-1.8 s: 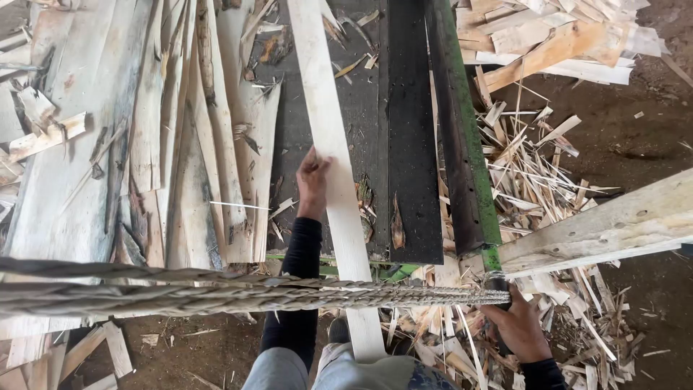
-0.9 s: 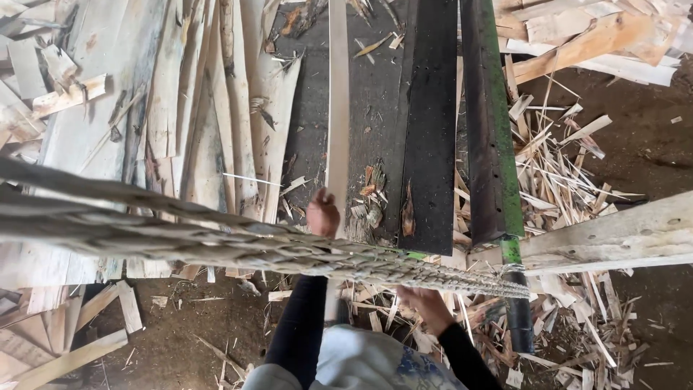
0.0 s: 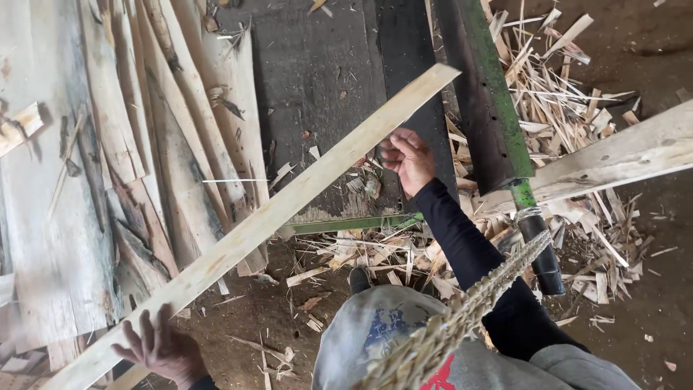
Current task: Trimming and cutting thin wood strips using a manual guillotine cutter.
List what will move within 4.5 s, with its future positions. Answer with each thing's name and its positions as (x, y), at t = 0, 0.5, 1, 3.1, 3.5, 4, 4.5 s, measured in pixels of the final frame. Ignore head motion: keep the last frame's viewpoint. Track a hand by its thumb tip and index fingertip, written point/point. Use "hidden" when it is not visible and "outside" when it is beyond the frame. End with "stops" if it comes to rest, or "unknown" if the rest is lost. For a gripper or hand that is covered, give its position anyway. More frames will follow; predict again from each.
long pale wood strip: (254, 230) (228, 249) (138, 227) (130, 155) stops
tapered wood strip: hidden hidden hidden (451, 129) (551, 111) (532, 101) (315, 160)
left hand: (163, 319)/(175, 305) (121, 316)/(132, 309) (138, 238)/(87, 268) (326, 328)/(320, 316) (362, 243)/(374, 227) (523, 76)/(512, 51) (328, 170)/(318, 161)
right hand: (395, 137)/(393, 134) (408, 144)/(433, 126) (410, 199)/(413, 192) (477, 225)/(474, 221) (602, 195)/(590, 198) (597, 248)/(584, 244) (540, 272)/(521, 261)

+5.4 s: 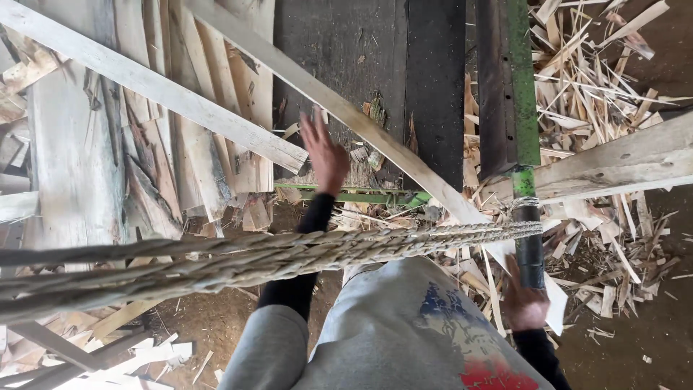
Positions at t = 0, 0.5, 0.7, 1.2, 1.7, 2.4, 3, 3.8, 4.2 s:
green guillotine blade lever: (511, 81) (511, 81) (511, 81) (511, 81) (511, 81) (501, 88) (481, 106) (502, 81) (509, 74)
tapered wood strip: (363, 128) (365, 107) (358, 79) (413, 108) (371, 180) (276, 112) (302, 117) (306, 95) (296, 64)
short orange-stained wood piece: hidden hidden hidden hidden (401, 170) (357, 120) (370, 119) (351, 51) (351, 51)
left hand: (328, 146)/(316, 108) (310, 89)/(305, 87) (321, 90)/(297, 90) (375, 168)/(364, 177) (365, 192)/(364, 195) (354, 113)/(360, 103) (351, 119)/(348, 107) (287, 159)/(262, 130) (261, 141)/(261, 142)
right hand: (511, 277)/(507, 260) (507, 287)/(505, 275) (491, 266)/(493, 250) (422, 209)/(427, 193) (384, 197)/(386, 186) (502, 250)/(512, 222) (478, 254)/(501, 227) (498, 235)/(521, 222) (503, 234)/(517, 228)

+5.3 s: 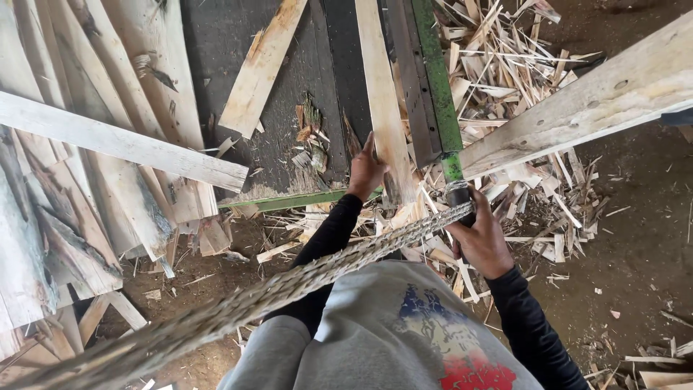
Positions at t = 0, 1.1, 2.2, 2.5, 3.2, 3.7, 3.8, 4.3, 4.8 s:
green guillotine blade lever: (428, 76) (405, 80) (395, 86) (399, 84) (395, 111) (395, 111) (395, 111) (385, 103) (394, 106)
tapered wood strip: (381, 87) (378, 77) (379, 82) (371, 93) (370, 122) (279, 120) (241, 134) (278, 142) (265, 139)
left hand: (386, 167)/(368, 130) (371, 125)/(370, 97) (378, 124)/(370, 98) (367, 136)/(352, 109) (372, 179)/(374, 177) (316, 142)/(316, 135) (308, 142)/(304, 136) (318, 134)/(316, 132) (316, 126)/(315, 126)
right hand: (448, 226)/(460, 190) (433, 224)/(453, 184) (417, 225)/(436, 197) (430, 226)/(445, 195) (396, 217)/(394, 205) (438, 202)/(438, 192) (463, 193)/(455, 184) (445, 231)/(452, 220) (417, 226)/(424, 213)

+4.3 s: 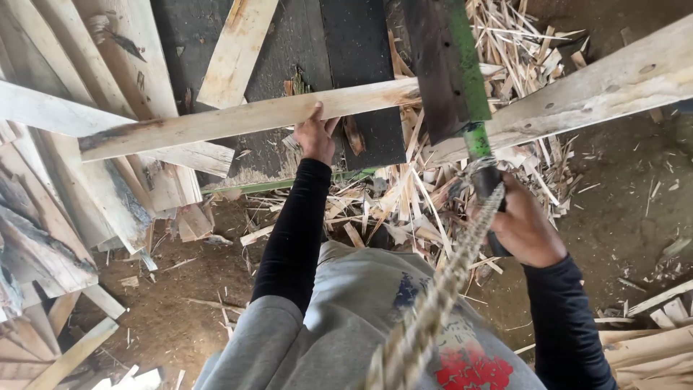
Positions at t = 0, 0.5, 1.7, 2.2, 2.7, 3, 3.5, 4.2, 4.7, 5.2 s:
green guillotine blade lever: (449, 60) (413, 71) (419, 65) (413, 70) (402, 59) (397, 46) (405, 30) (404, 13) (406, 17) (420, 21)
tapered wood strip: (271, 114) (255, 111) (288, 112) (296, 100) (313, 118) (334, 160) (103, 91) (68, 121) stops
short orange-stained wood piece: (238, 46) (238, 46) (238, 46) (238, 46) (238, 46) (238, 46) (238, 46) (245, 20) (317, 19) (371, 56)
left hand: (318, 105)/(314, 102) (314, 96)/(312, 96) (274, 104)/(277, 98) (283, 89)/(284, 87) (264, 135)/(279, 130) (317, 211)/(313, 193) (144, 141)/(124, 146) (253, 93)/(228, 77) (287, 92)/(298, 89) (363, 116)/(347, 83)
right hand: (469, 210)/(475, 198) (423, 204)/(429, 190) (443, 205)/(449, 191) (443, 208)/(441, 202) (439, 213)/(451, 203) (447, 212)/(454, 209) (442, 198)/(463, 188) (439, 206)/(456, 192) (440, 199)/(446, 185) (450, 206)/(461, 161)

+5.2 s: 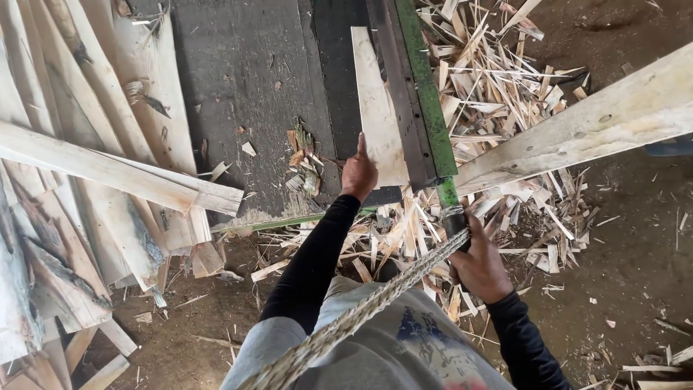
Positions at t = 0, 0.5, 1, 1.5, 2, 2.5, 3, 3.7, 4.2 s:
green guillotine blade lever: (415, 92) (412, 112) (406, 125) (401, 121) (403, 120) (378, 108) (391, 118) (296, 165) (296, 165)
short orange-stained wood piece: (377, 110) (380, 100) (379, 113) (357, 118) (324, 142) (329, 125) (303, 134) (197, 272) (108, 200)
left hand: (371, 161)/(355, 131) (377, 154)/(364, 125) (379, 155)/(365, 127) (348, 165)/(344, 152) (271, 175)/(281, 164) (274, 123)/(293, 119) (275, 163)/(274, 159) (254, 283)/(247, 272) (189, 233)/(183, 218)
right hand: (452, 250)/(461, 207) (436, 251)/(447, 221) (432, 245)/(442, 227) (433, 249)/(441, 232) (452, 249)/(457, 223) (464, 243)/(474, 224) (439, 243)/(454, 236) (411, 243)/(405, 222) (220, 224)/(221, 216)

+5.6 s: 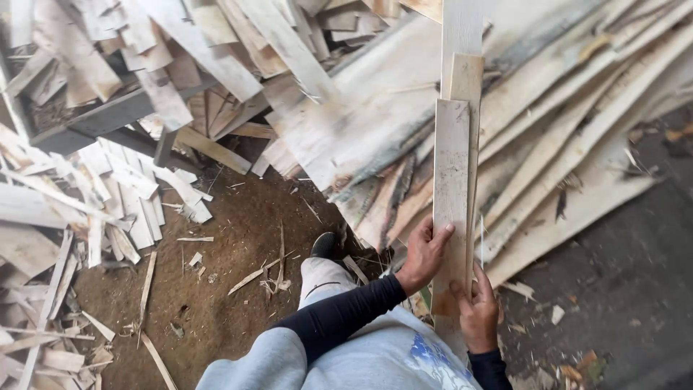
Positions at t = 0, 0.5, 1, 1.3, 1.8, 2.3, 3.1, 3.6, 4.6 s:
long pale wood strip: (462, 38) outside outside stops
tapered wood strip: (468, 163) (277, 6) outside stops
short orange-stained wood piece: (452, 200) outside hidden hidden hidden hidden hidden hidden hidden
wide veneer sheet with dark edge: (395, 97) (395, 97) (395, 97) (395, 97) (395, 97) (430, 101) (442, 122) (469, 124) (566, 256)
left hand: (452, 226)/(454, 218) (182, 10)/(230, 26) (313, 175)/(293, 149) (319, 172)/(312, 147) (323, 153)/(304, 122) (299, 126)/(286, 119) (307, 157)/(314, 149) (330, 193)/(354, 175) (406, 259)/(413, 228)
right hand: (453, 283)/(473, 260) (303, 33)/outside (360, 207)/(368, 184) (380, 224)/(395, 206) (400, 250)/(423, 242) (369, 215)/(383, 203) (414, 237)/(418, 228) (384, 200)/(417, 191) (559, 363)/(566, 347)

